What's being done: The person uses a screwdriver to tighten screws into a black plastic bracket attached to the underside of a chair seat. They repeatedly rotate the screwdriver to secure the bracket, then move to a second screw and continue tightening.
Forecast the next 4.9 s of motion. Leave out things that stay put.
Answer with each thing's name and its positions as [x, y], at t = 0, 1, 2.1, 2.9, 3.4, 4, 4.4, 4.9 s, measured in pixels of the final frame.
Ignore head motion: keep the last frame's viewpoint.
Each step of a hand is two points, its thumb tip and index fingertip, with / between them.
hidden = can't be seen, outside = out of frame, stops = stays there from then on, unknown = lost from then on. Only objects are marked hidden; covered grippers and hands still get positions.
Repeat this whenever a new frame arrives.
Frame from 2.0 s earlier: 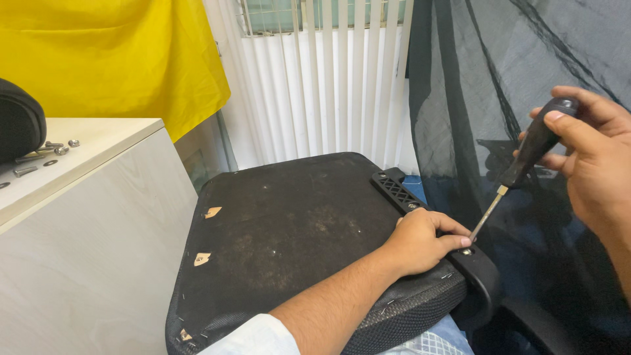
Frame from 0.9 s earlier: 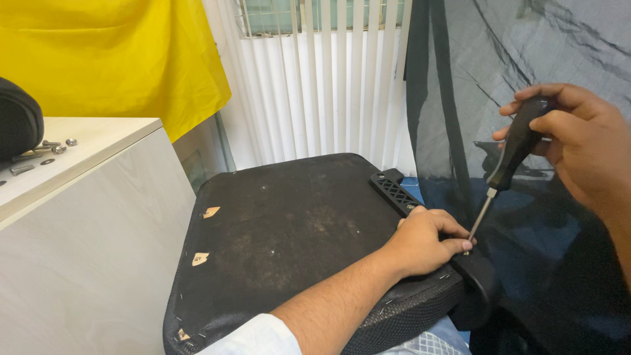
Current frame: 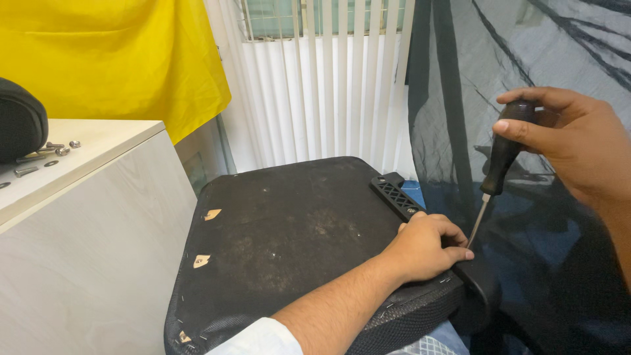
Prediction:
black-handled screwdriver: [496, 177] [483, 179] [489, 177] [491, 181] [498, 180] [495, 179] [495, 180] [487, 180]
left hand: [471, 259]/[463, 251] [473, 262]/[458, 252] [450, 248]/[463, 248] [451, 252]/[466, 253] [460, 258]/[465, 254] [468, 263]/[463, 256] [469, 263]/[471, 254] [464, 261]/[467, 252]
right hand: [501, 129]/[500, 105] [494, 123]/[487, 109] [504, 122]/[493, 106] [511, 126]/[502, 101] [517, 129]/[510, 105] [513, 133]/[509, 103] [504, 133]/[510, 107] [491, 133]/[487, 108]

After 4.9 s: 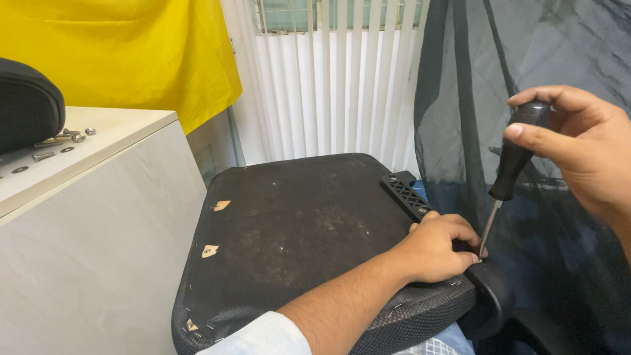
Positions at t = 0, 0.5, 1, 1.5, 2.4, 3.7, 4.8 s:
black-handled screwdriver: [506, 180] [506, 183] [514, 181] [552, 192] [533, 234] [568, 204] [369, 258]
left hand: [476, 263]/[480, 254] [470, 263]/[477, 254] [469, 258]/[476, 251] [472, 255]/[476, 252] [481, 258]/[475, 253] [490, 243]/[471, 243] [307, 209]/[294, 209]
right hand: [513, 132]/[510, 106] [518, 132]/[508, 109] [526, 137]/[524, 108] [581, 145]/[599, 120] [561, 207]/[561, 208] [597, 150]/[613, 141] [311, 235]/[310, 228]

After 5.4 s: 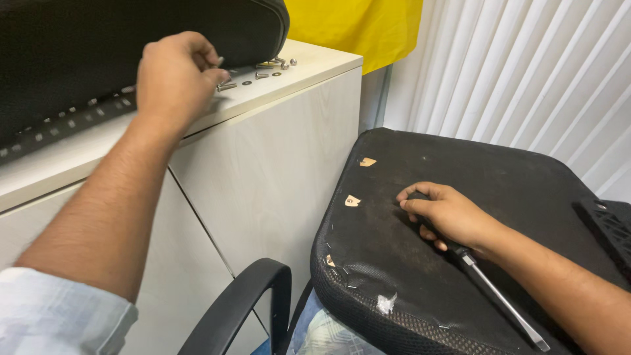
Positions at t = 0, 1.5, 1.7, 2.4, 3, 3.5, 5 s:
black-handled screwdriver: [463, 255] [439, 246] [458, 232] outside outside outside [626, 152]
silver screw: [220, 61] hidden [161, 82] hidden hidden hidden hidden
silver screw: [600, 226] [600, 226] [600, 226] [600, 226] [618, 214] [609, 217] [605, 213]
left hand: [224, 77]/[215, 68] [226, 60]/[215, 62] [362, 114]/[350, 115] [575, 199]/[583, 195] [589, 212]/[592, 209] [579, 217]/[583, 213] [577, 209]/[579, 209]
right hand: [401, 203]/[399, 205] [389, 200]/[383, 193] [418, 181]/[418, 169] outside outside outside outside

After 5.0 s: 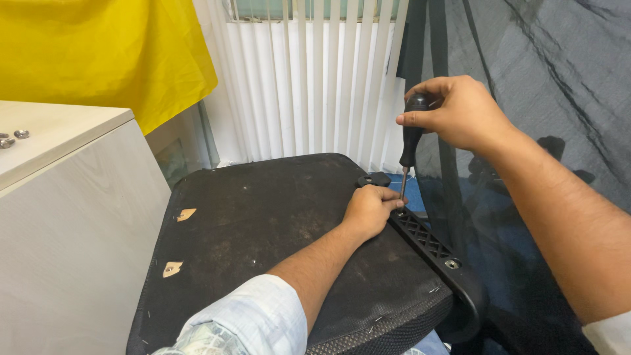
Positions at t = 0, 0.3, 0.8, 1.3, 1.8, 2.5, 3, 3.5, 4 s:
left hand: [402, 201]/[405, 199] [402, 202]/[405, 199] [401, 204]/[402, 200] [403, 204]/[400, 201] [406, 205]/[401, 204] [386, 206]/[395, 205] [395, 208]/[400, 205] stops
right hand: [403, 121]/[412, 102] [401, 117]/[412, 96] [406, 119]/[403, 100] [403, 117]/[421, 89] [394, 125]/[389, 108] [414, 119]/[418, 100] [412, 121]/[421, 98] [409, 118]/[420, 92] [416, 121]/[407, 98]

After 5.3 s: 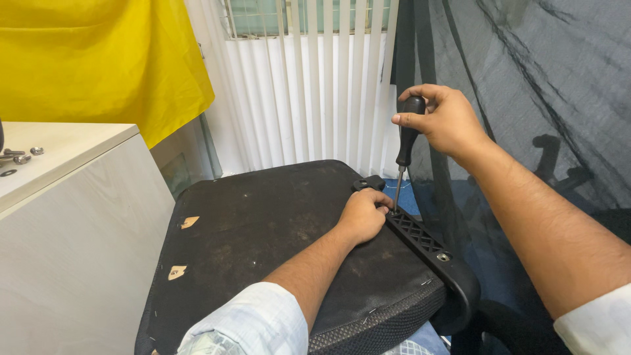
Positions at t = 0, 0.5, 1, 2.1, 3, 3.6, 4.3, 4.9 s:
right hand: [397, 123]/[404, 105] [402, 119]/[403, 106] [409, 108]/[402, 98] [409, 112]/[400, 104] [405, 114]/[405, 97] [407, 113]/[410, 93] [406, 112]/[400, 93] [414, 107]/[407, 96]

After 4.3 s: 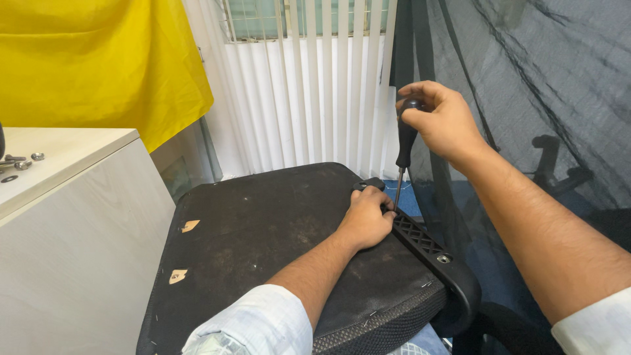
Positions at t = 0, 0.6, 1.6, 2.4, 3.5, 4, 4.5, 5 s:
right hand: [405, 115]/[398, 96] [412, 109]/[405, 98] [413, 111]/[407, 92] [398, 118]/[407, 99] [396, 115]/[401, 105] [413, 106]/[412, 96] [415, 112]/[413, 96] [419, 113]/[410, 99]

